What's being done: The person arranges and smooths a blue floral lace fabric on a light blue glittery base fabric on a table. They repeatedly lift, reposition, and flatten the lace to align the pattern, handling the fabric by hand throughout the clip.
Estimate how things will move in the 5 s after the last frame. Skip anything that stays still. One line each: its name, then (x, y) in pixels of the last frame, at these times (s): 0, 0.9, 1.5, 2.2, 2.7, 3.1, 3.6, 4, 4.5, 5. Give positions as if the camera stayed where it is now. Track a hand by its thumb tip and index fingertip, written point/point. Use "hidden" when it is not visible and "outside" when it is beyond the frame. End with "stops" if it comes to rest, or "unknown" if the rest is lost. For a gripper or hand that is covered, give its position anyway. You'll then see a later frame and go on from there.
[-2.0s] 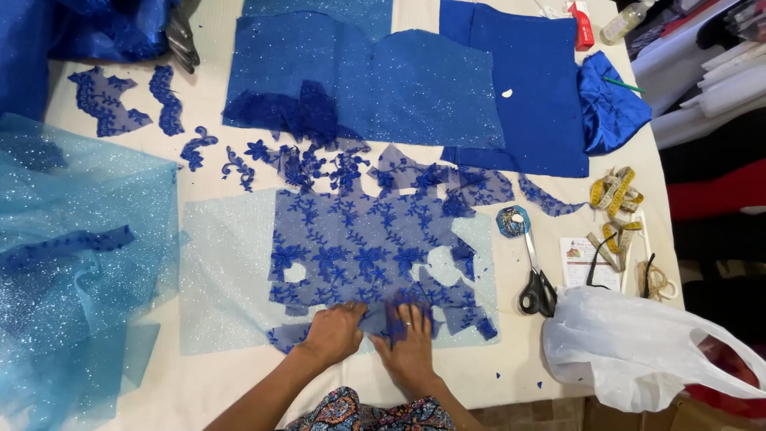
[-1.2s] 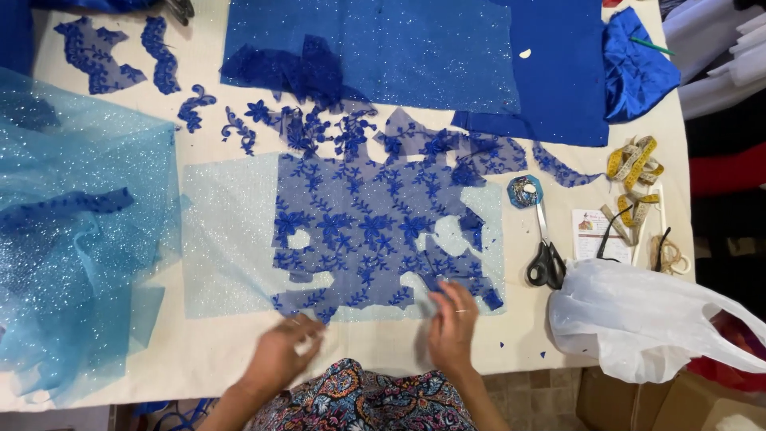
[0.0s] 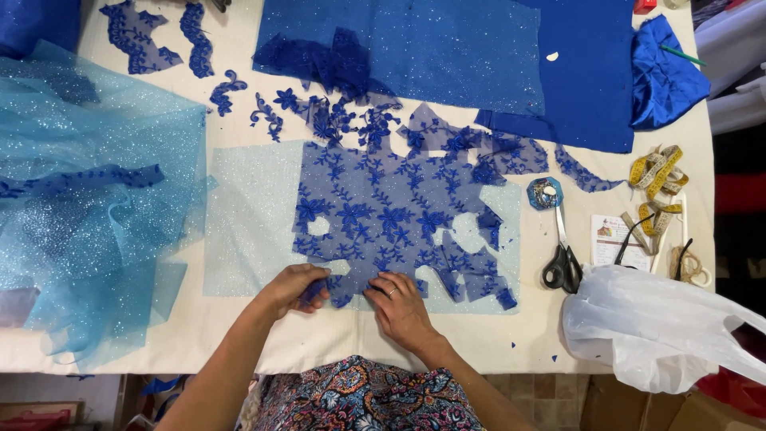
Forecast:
left hand: (329, 271)/(326, 280) (335, 262)/(336, 266) (311, 277)/(311, 285) (297, 281)/(296, 285) (296, 285)/(294, 288) (294, 288)/(290, 289) (289, 292)/(285, 288) (278, 292)/(277, 290) (255, 287)/(256, 289) (312, 249)/(286, 239)
right hand: (375, 305)/(367, 293) (341, 303)/(347, 299) (347, 300)/(348, 300) (443, 293)/(437, 286) (414, 294)/(417, 294) (410, 294)/(418, 289) (409, 300)/(413, 300) (407, 303)/(411, 303) (418, 309)/(420, 303) (398, 278)/(399, 270)

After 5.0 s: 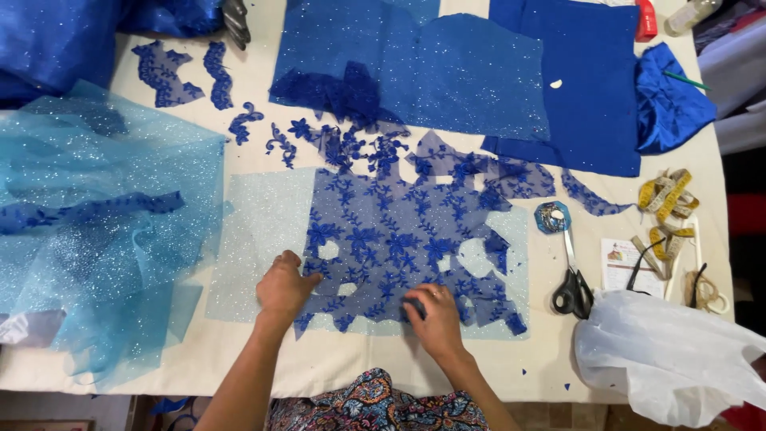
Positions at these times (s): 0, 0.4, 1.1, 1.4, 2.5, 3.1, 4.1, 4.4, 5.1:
left hand: (322, 275)/(296, 265) (316, 279)/(309, 280) (302, 235)/(296, 232) (321, 191)/(307, 191) (326, 183)/(313, 186) (326, 198)/(324, 196) (320, 187)/(316, 186) (323, 185)/(317, 182) (383, 225)/(372, 195)
right hand: (406, 304)/(408, 296) (393, 305)/(390, 295) (372, 264)/(370, 249) (350, 270)/(358, 239) (346, 261)/(339, 258) (351, 174)/(355, 173) (345, 202)/(343, 183) (345, 205)/(343, 182) (437, 234)/(447, 220)

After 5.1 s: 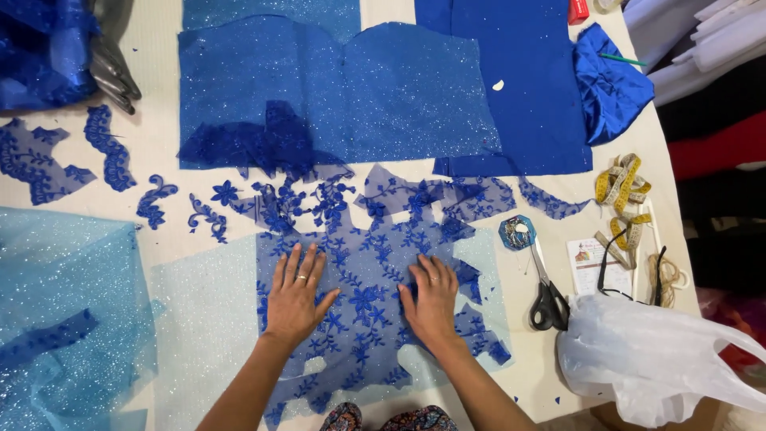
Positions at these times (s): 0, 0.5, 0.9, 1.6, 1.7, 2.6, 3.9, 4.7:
left hand: (341, 291)/(323, 256) (351, 293)/(331, 251) (402, 289)/(391, 253) (401, 267)/(388, 233) (402, 267)/(389, 232) (319, 272)/(292, 241) (278, 217)/(291, 222) (258, 265)/(266, 267)
right hand: (402, 286)/(410, 268) (412, 242)/(413, 230) (415, 217)/(424, 206) (427, 217)/(426, 210) (411, 232)/(408, 228) (374, 253)/(374, 234) stops

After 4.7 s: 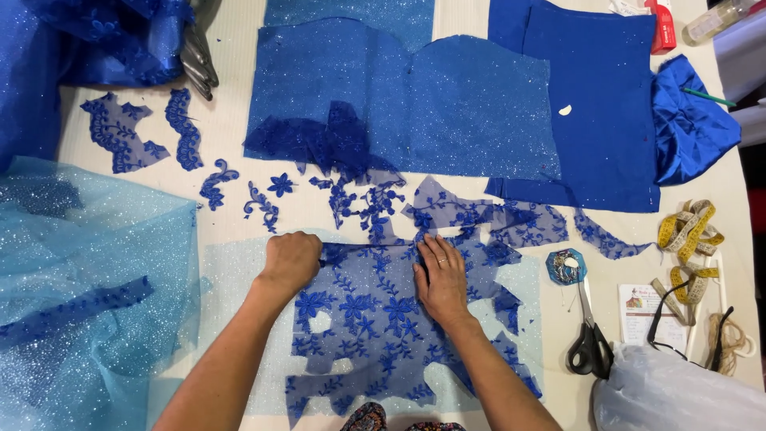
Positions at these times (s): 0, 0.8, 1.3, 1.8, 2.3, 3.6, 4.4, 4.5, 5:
left hand: (302, 259)/(308, 261) (316, 230)/(321, 219) (343, 277)/(348, 247) (348, 304)/(332, 271) (334, 335)/(326, 299) outside/(354, 430) (296, 420)/(303, 406) (296, 416)/(301, 403) (298, 393)/(280, 384)
right hand: (415, 265)/(419, 245) (452, 273)/(443, 266) (437, 264)/(436, 254) (419, 278)/(421, 260) (443, 353)/(438, 341) (436, 408)/(428, 402) outside/(438, 430) outside (433, 430)/(433, 402)

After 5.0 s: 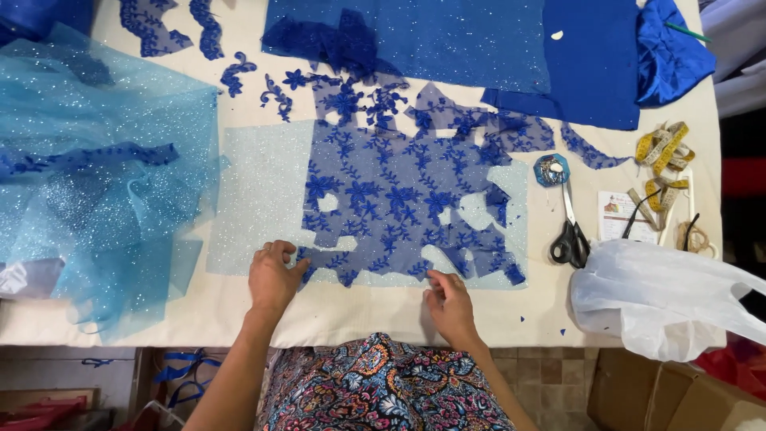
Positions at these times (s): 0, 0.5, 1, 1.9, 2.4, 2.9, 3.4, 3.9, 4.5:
left hand: (307, 262)/(291, 253) (80, 262)/(158, 229) (54, 282)/(117, 238) (64, 281)/(127, 240) (65, 277)/(129, 237) (73, 276)/(134, 236) (237, 281)/(227, 262) (228, 273)/(236, 268) (233, 278)/(242, 275)
right hand: (428, 292)/(429, 272) (581, 324)/(547, 305) (596, 336)/(555, 313) (568, 311)/(528, 293) (566, 306)/(525, 290) (561, 305)/(520, 290) (520, 294)/(533, 290) (503, 278)/(511, 280) (517, 282)/(519, 288)

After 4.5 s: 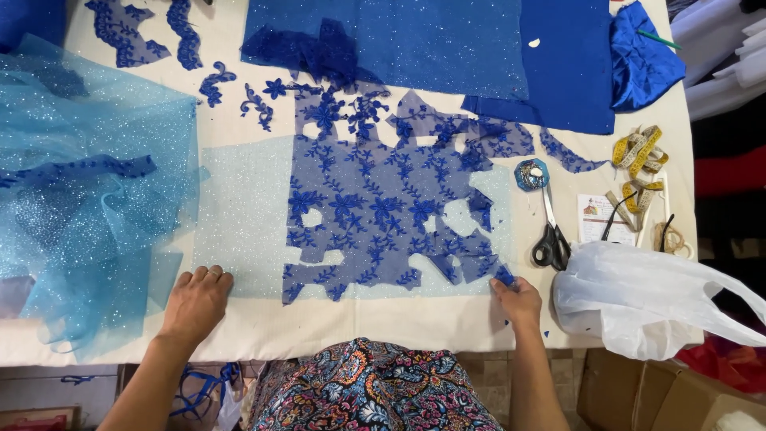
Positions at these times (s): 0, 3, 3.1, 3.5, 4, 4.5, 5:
left hand: (216, 289)/(225, 286) (317, 281)/(306, 277) (315, 281)/(309, 278) (313, 281)/(310, 279) (311, 282)/(308, 281) (310, 281)/(305, 281) (308, 281)/(300, 285)
right hand: (502, 285)/(504, 291) (597, 314)/(598, 322) (448, 273)/(448, 266) (410, 284)/(418, 273) (409, 279)/(413, 279) stops

